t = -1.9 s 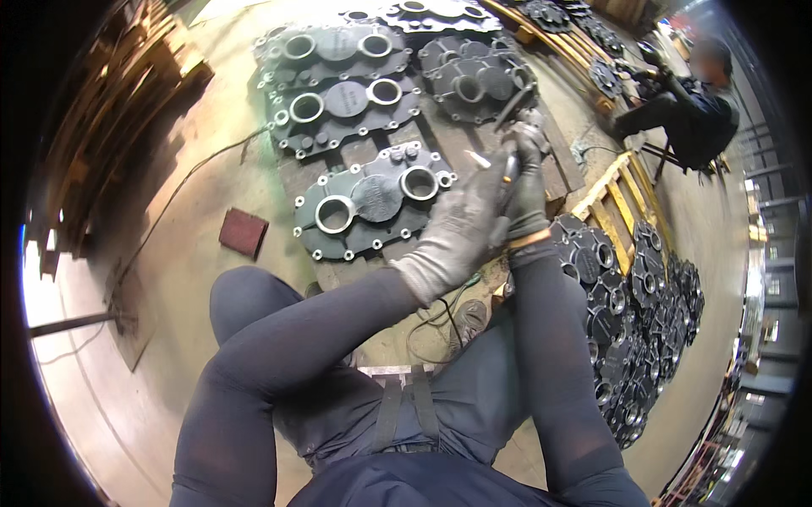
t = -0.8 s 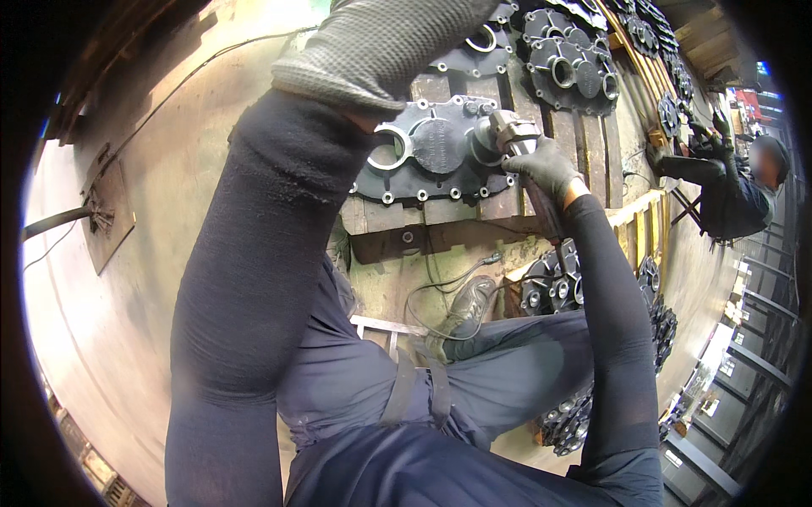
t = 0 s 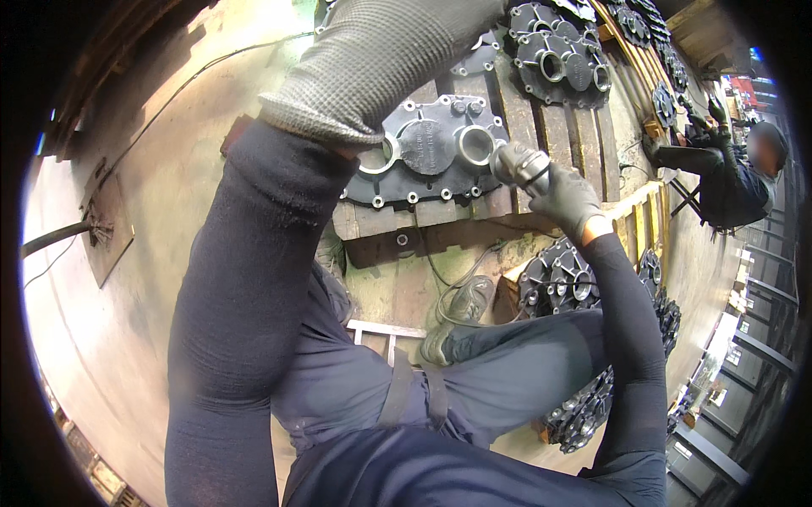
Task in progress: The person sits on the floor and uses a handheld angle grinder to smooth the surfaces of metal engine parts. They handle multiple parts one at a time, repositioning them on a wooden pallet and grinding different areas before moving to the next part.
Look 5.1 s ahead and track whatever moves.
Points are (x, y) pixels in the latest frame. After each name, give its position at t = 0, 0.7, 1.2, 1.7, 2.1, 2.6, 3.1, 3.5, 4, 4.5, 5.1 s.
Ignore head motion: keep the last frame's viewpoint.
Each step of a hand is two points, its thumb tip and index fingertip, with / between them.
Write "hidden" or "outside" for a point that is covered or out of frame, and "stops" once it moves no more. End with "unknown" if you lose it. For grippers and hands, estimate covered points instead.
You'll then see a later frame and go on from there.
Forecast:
angle grinder: (538, 179) (518, 201) (493, 182) (436, 165) (430, 156) (416, 167) (415, 184) (394, 156) (465, 209) (427, 215) (407, 225)
right hand: (533, 201)/(548, 174) (501, 196)/(507, 192) (470, 196)/(492, 181) (418, 173)/(427, 170) (406, 151)/(413, 151) (381, 163)/(405, 150) (423, 209)/(433, 171) (408, 174)/(410, 145) (452, 232)/(478, 203) (407, 223)/(426, 210) (390, 230)/(398, 221)

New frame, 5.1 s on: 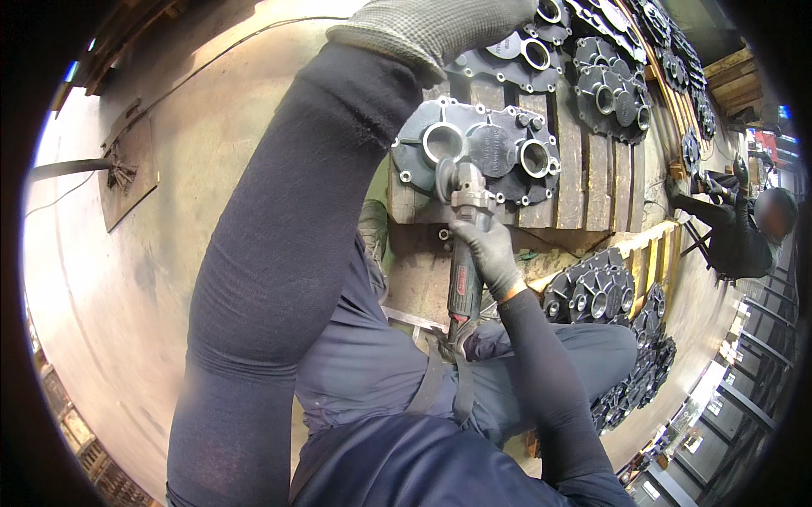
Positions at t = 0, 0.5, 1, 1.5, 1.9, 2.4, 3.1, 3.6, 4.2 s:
angle grinder: (471, 221) (475, 215) (494, 216) (534, 266) (557, 262) (593, 240) (580, 237) stops
left hand: outside outside (533, 1)/outside (581, 28)/(566, 13) (606, 69)/(593, 43) (626, 104)/(612, 81) (616, 104)/(606, 80) stops
right hand: (456, 222)/(460, 215) (457, 232)/(484, 211) (494, 238)/(512, 213) (517, 276)/(537, 265) (543, 273)/(564, 267) (585, 255)/(600, 241) (573, 252)/(588, 240) stops

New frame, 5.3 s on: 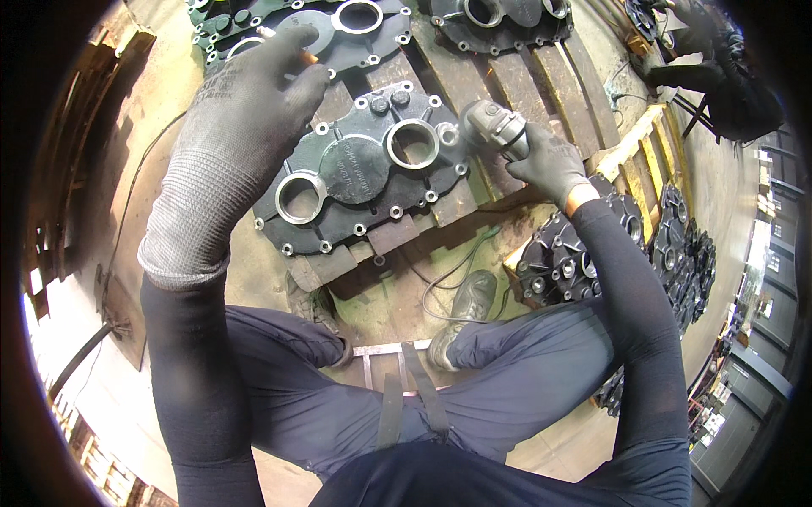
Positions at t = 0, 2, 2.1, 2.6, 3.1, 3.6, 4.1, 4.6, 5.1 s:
angle grinder: (513, 141) (487, 113) (486, 111) (474, 91) (455, 90) (462, 82) (422, 70) (430, 76) (486, 249)
cigarette: (289, 44) (291, 43) (284, 40) (268, 36) (249, 46) (247, 43) (247, 43) (213, 61) hidden
left hand: (321, 72)/(305, 34) (320, 69)/(306, 30) (316, 67)/(301, 30) (303, 59)/(284, 25) (281, 70)/(267, 38) (278, 65)/(264, 36) (252, 49)/(244, 34) (219, 48)/(216, 55) (195, 78)/(200, 59)
right hand: (516, 162)/(527, 137) (493, 135)/(506, 112) (490, 133)/(504, 109) (478, 116)/(491, 89) (461, 114)/(471, 73) (465, 107)/(478, 78) (425, 99)/(437, 65) (419, 113)/(441, 76) (465, 272)/(490, 241)

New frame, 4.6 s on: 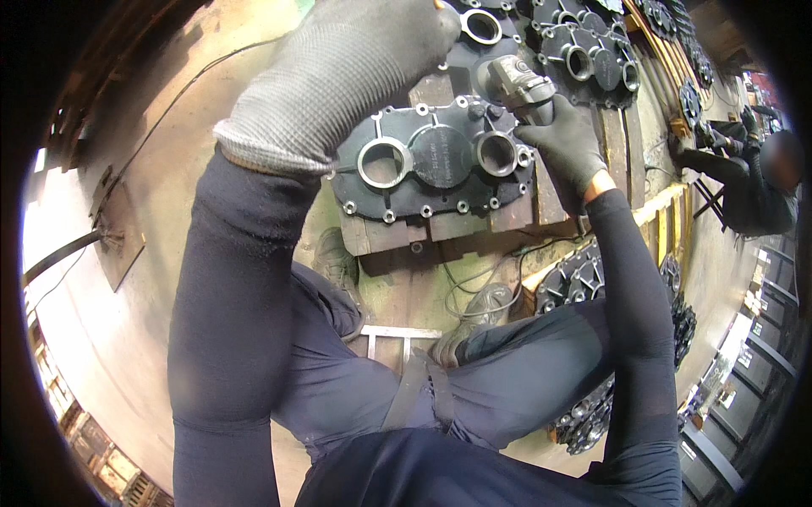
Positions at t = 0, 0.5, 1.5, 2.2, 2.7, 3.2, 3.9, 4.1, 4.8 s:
angle grinder: (537, 105) (528, 261) (516, 254) (523, 269) (518, 258) (519, 254) (492, 249) (491, 258) (477, 262)
left hand: (469, 3)/(429, 1) (507, 24)/(470, 2) (524, 58)/(499, 27) (525, 55)/(505, 32) (502, 53)/(473, 21) (507, 47)/(476, 23) (499, 57)/(456, 37) (497, 42)/(454, 36) unknown
right hand: (522, 131)/(541, 107) (507, 276)/(531, 257) (500, 267)/(527, 251) (507, 284)/(528, 268) (499, 274)/(523, 259) (502, 269)/(525, 253) (481, 271)/(506, 252) (480, 275)/(506, 256) (466, 286)/(492, 261)

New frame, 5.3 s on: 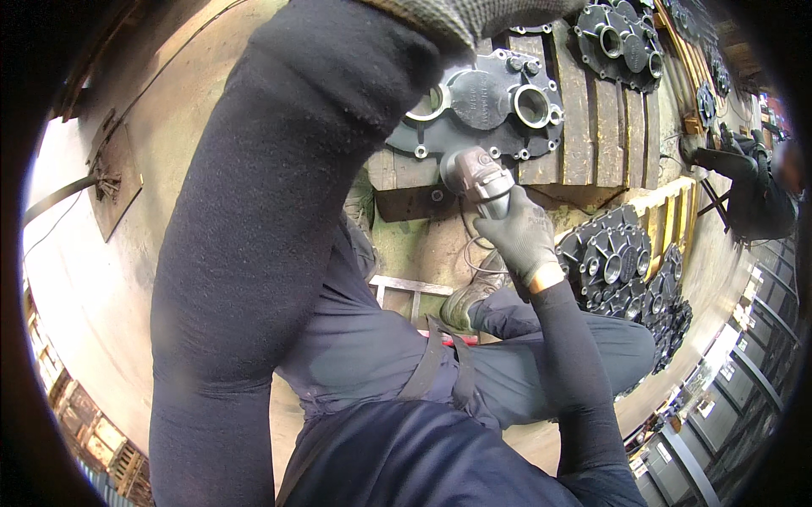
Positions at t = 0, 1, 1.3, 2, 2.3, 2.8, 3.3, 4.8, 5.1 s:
angle grinder: (492, 200) (463, 206) (464, 206) (464, 210) (458, 219) (465, 208) (446, 200) (395, 160) (392, 151)
right hand: (484, 222)/(508, 202) (454, 227)/(478, 199) (454, 226)/(478, 199) (455, 232)/(479, 205) (449, 240)/(472, 209) (455, 231)/(479, 205) (435, 224)/(460, 194) (377, 185)/(410, 163) (369, 172)/(404, 151)

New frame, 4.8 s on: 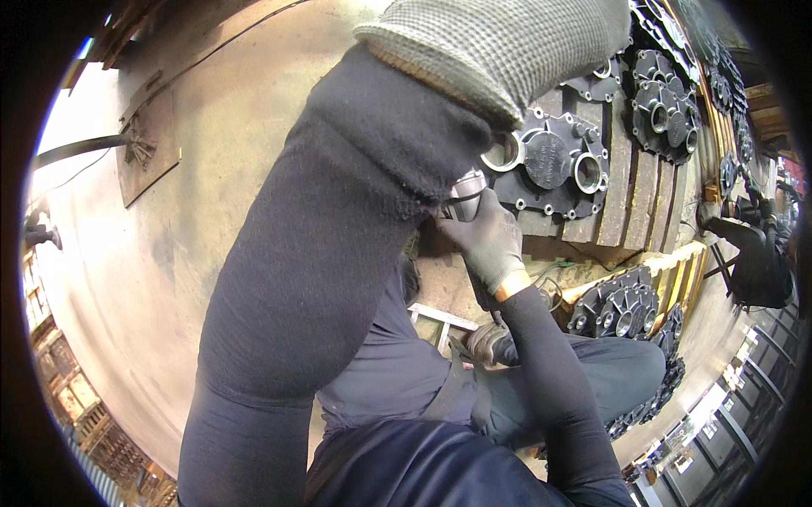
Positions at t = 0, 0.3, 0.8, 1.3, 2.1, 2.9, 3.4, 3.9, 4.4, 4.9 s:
angle grinder: (464, 202) (463, 192) (463, 193) (463, 193) (457, 206) (462, 193) (457, 198) (455, 182) (563, 259) (659, 279)
cigarette: hidden hidden hidden hidden hidden hidden hidden hidden (577, 16) (610, 71)
left hand: (575, 13)/(556, 17) (570, 5)/(549, 7) (578, 11)/(553, 8) (587, 15)/(557, 8) (608, 17)/(569, 10) (608, 17)/(589, 2) (580, 12)/outside (613, 15)/outside (590, 33)/outside (618, 100)/(611, 58)
right hand: (446, 222)/(476, 206) (440, 208)/(472, 193) (440, 207)/(469, 188) (441, 214)/(470, 196) (445, 229)/(473, 209) (451, 215)/(480, 193) (445, 225)/(472, 198) (445, 209)/(474, 186) (542, 275)/(561, 249) (654, 280)/(651, 269)

